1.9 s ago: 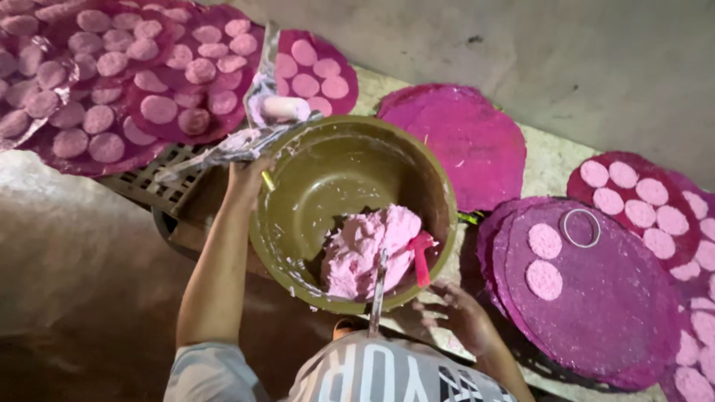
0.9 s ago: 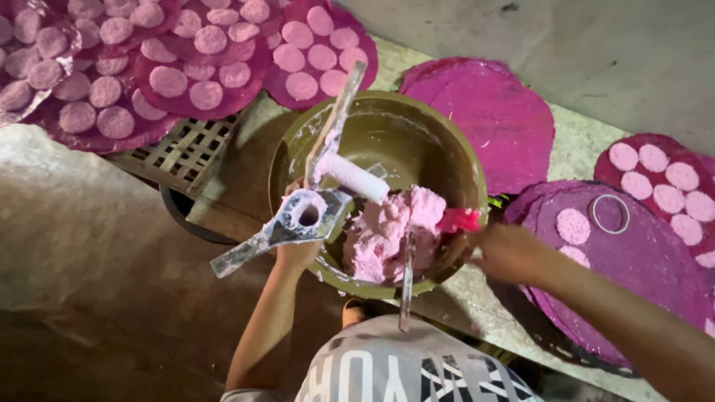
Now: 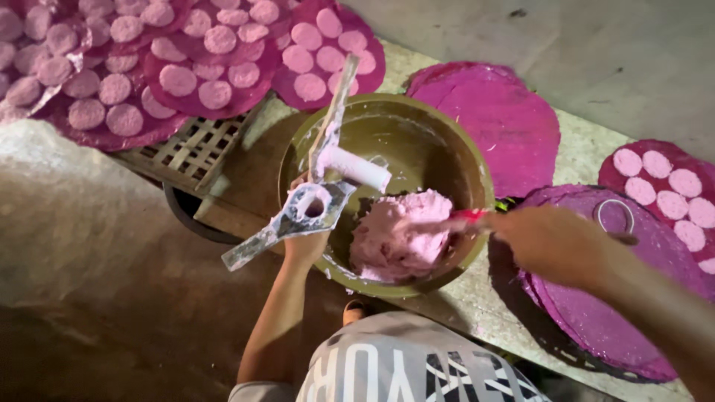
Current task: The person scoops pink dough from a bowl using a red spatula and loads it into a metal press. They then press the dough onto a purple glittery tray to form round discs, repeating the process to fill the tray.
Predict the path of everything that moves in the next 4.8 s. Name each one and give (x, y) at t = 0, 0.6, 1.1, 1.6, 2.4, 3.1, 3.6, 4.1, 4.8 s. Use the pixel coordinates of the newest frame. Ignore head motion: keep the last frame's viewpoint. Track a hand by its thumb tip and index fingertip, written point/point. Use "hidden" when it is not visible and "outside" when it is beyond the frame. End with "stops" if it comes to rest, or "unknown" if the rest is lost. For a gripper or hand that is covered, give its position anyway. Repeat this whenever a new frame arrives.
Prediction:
metal dough press: (316, 190) (319, 183) (367, 206) (358, 204) (393, 200) (360, 178) (376, 192) (338, 147) (360, 142)
metal knife with wooden handle: (452, 226) (430, 276) (475, 209) (463, 218) (509, 228) (489, 216) (482, 208) (389, 210) (426, 194)
left hand: (338, 201)/(323, 183) (341, 199)/(328, 184) (384, 231)/(375, 192) (380, 228)/(362, 179) (406, 217)/(410, 205) (375, 192)/(367, 166) (399, 204)/(392, 187) (353, 169)/(336, 134) (372, 166)/(355, 121)
right hand: (505, 234)/(473, 220) (452, 287)/(419, 275) (495, 220)/(473, 208) (499, 245)/(481, 220) (458, 239)/(438, 214) (541, 232)/(506, 208) (433, 230)/(413, 206) (410, 243)/(399, 213) (445, 227)/(434, 214)

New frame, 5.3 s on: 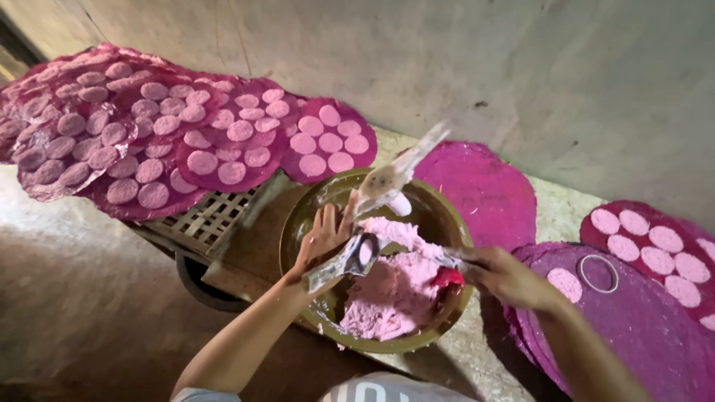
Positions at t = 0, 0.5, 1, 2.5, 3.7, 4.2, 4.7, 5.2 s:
metal dough press: (366, 223) (336, 211) (541, 342) outside (658, 356) (618, 294) (621, 291) (621, 297)
metal knife with wooden handle: (436, 252) (410, 302) hidden (400, 306) stops
purple glittery round tray: (614, 324) (614, 324) (614, 324) (598, 352) (651, 330) stops
left hand: (357, 238)/(350, 191) (348, 252)/(348, 235) (504, 376)/(513, 343) (536, 388)/(521, 367) (583, 258)/(640, 259) (541, 228)/(560, 237) (553, 226)/(569, 235) (548, 232)/(563, 242)
right hand: (462, 271)/(442, 258) (420, 322)/(407, 297) (637, 349)/(646, 279) outside (713, 380)/outside (670, 316)/(657, 341) (667, 314)/(655, 326) (661, 318)/(655, 350)

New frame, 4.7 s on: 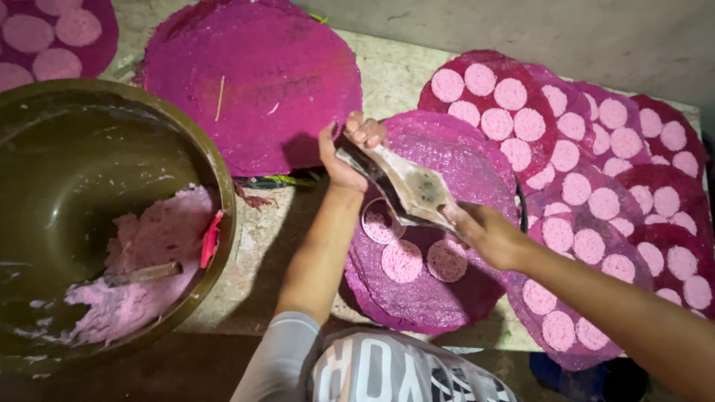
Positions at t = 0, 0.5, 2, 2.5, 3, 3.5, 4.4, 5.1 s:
metal dough press: (411, 190) (411, 196) (545, 225) (437, 195) (406, 164) (419, 154) (418, 149) (493, 152)
white ring mold: (383, 221) (383, 221) (406, 181) stops
left hand: (332, 123)/(350, 132) (332, 131)/(350, 141) (397, 199)/(402, 142) (359, 116)/(387, 112) (320, 103)/(344, 126) (345, 96)/(361, 115) (351, 84)/(368, 101) (394, 197)/(408, 155)
right hand: (451, 208)/(453, 213) (447, 213)/(446, 241) (558, 295)/(522, 248) (483, 213)/(464, 241) (442, 172)/(450, 205) (455, 164)/(462, 187) (455, 158)/(461, 187) (515, 197)/(484, 211)

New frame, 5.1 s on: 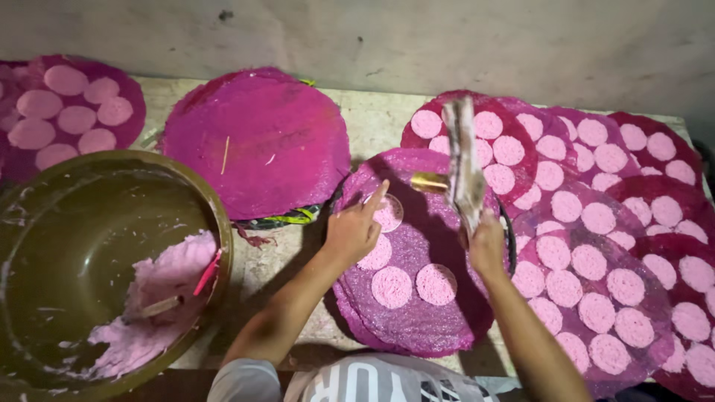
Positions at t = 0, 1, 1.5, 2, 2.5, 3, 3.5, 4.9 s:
metal dough press: (461, 173) (531, 240) (405, 353) (358, 396) (143, 311) outside outside (97, 278)
metal knife with wooden handle: (156, 308) (156, 308) (156, 308) (156, 308) (159, 299) (161, 292) (187, 292) (153, 300)
white ring mold: (383, 213) (401, 192) (414, 188) stops
left hand: (373, 224)/(380, 185) (410, 221)/(395, 156) (398, 358)/(410, 345) (301, 381)/(322, 358) (153, 358)/(181, 330) (10, 323)/outside (29, 325)/(5, 315) (104, 301)/(88, 262)
right hand: (488, 212)/(464, 229) (540, 285)/(499, 277) (469, 398)/(481, 346) outside (139, 235)/(82, 237) (205, 329)/(186, 286) (215, 301)/(199, 288) (90, 326)/(74, 304)

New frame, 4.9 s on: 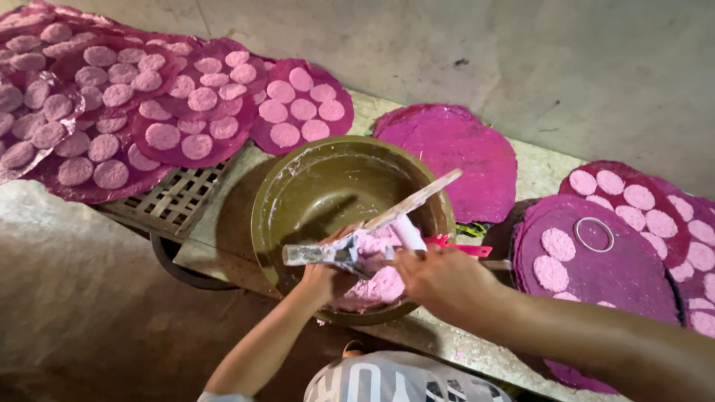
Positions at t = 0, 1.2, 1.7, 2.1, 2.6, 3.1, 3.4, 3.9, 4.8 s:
metal dough press: (363, 237) (330, 195) (337, 214) (358, 231) (357, 239) (338, 216) (305, 201) (317, 199) (343, 207)
metal knife with wooden handle: (486, 265) (418, 232) (421, 247) (486, 248) (496, 257) (349, 206) (376, 254) (391, 269) (370, 217)
left hand: (361, 258)/(362, 222) (337, 205)/(335, 197) (342, 224)/(333, 191) (371, 250)/(352, 198) (362, 257)/(360, 235) (352, 229)/(344, 215) (323, 217)/(321, 207) (329, 219)/(327, 213) (352, 228)/(353, 222)
right hand: (420, 270)/(405, 250) (437, 255)/(424, 253) (446, 262)/(431, 252) (418, 261)/(412, 248) (432, 271)/(414, 244) (408, 264)/(388, 226) (420, 294)/(402, 271) (419, 290)/(410, 304) (388, 238)/(385, 262)

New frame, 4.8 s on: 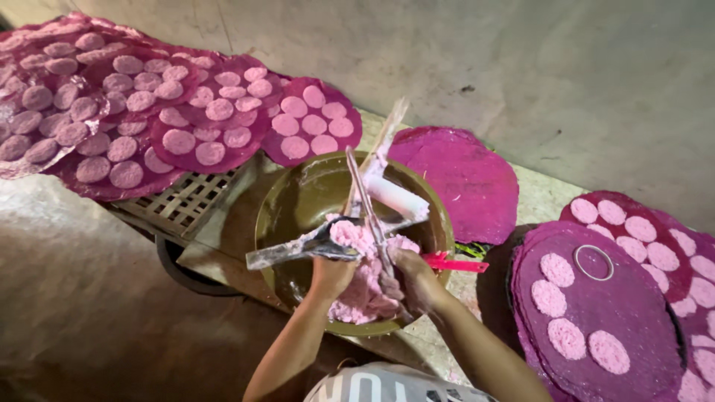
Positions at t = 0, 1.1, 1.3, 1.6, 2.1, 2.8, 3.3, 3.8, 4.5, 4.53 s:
metal dough press: (349, 218) (337, 204) (330, 207) (339, 217) (362, 250) (316, 225) (330, 213) (313, 204) (260, 188) (266, 190)
metal knife with wooden handle: (374, 229) (380, 263) (401, 267) (416, 259) (479, 276) (393, 241) (385, 251) (374, 279) (392, 258) (383, 258)
left hand: (357, 239)/(358, 233) (349, 224)/(345, 207) (347, 221)/(341, 201) (345, 225)/(341, 212) (370, 260)/(362, 234) (338, 230)/(333, 223) (348, 236)/(341, 212) (332, 222)/(301, 188) (290, 220)/(283, 204) (299, 228)/(297, 217)
right hand: (392, 251)/(387, 274) (402, 288)/(392, 270) (426, 283)/(406, 275) (440, 272)/(423, 264) (418, 281)/(408, 260) (437, 272)/(424, 252) (400, 281)/(392, 270) (400, 291)/(391, 276) (421, 293)/(411, 257) (416, 290)/(410, 251)

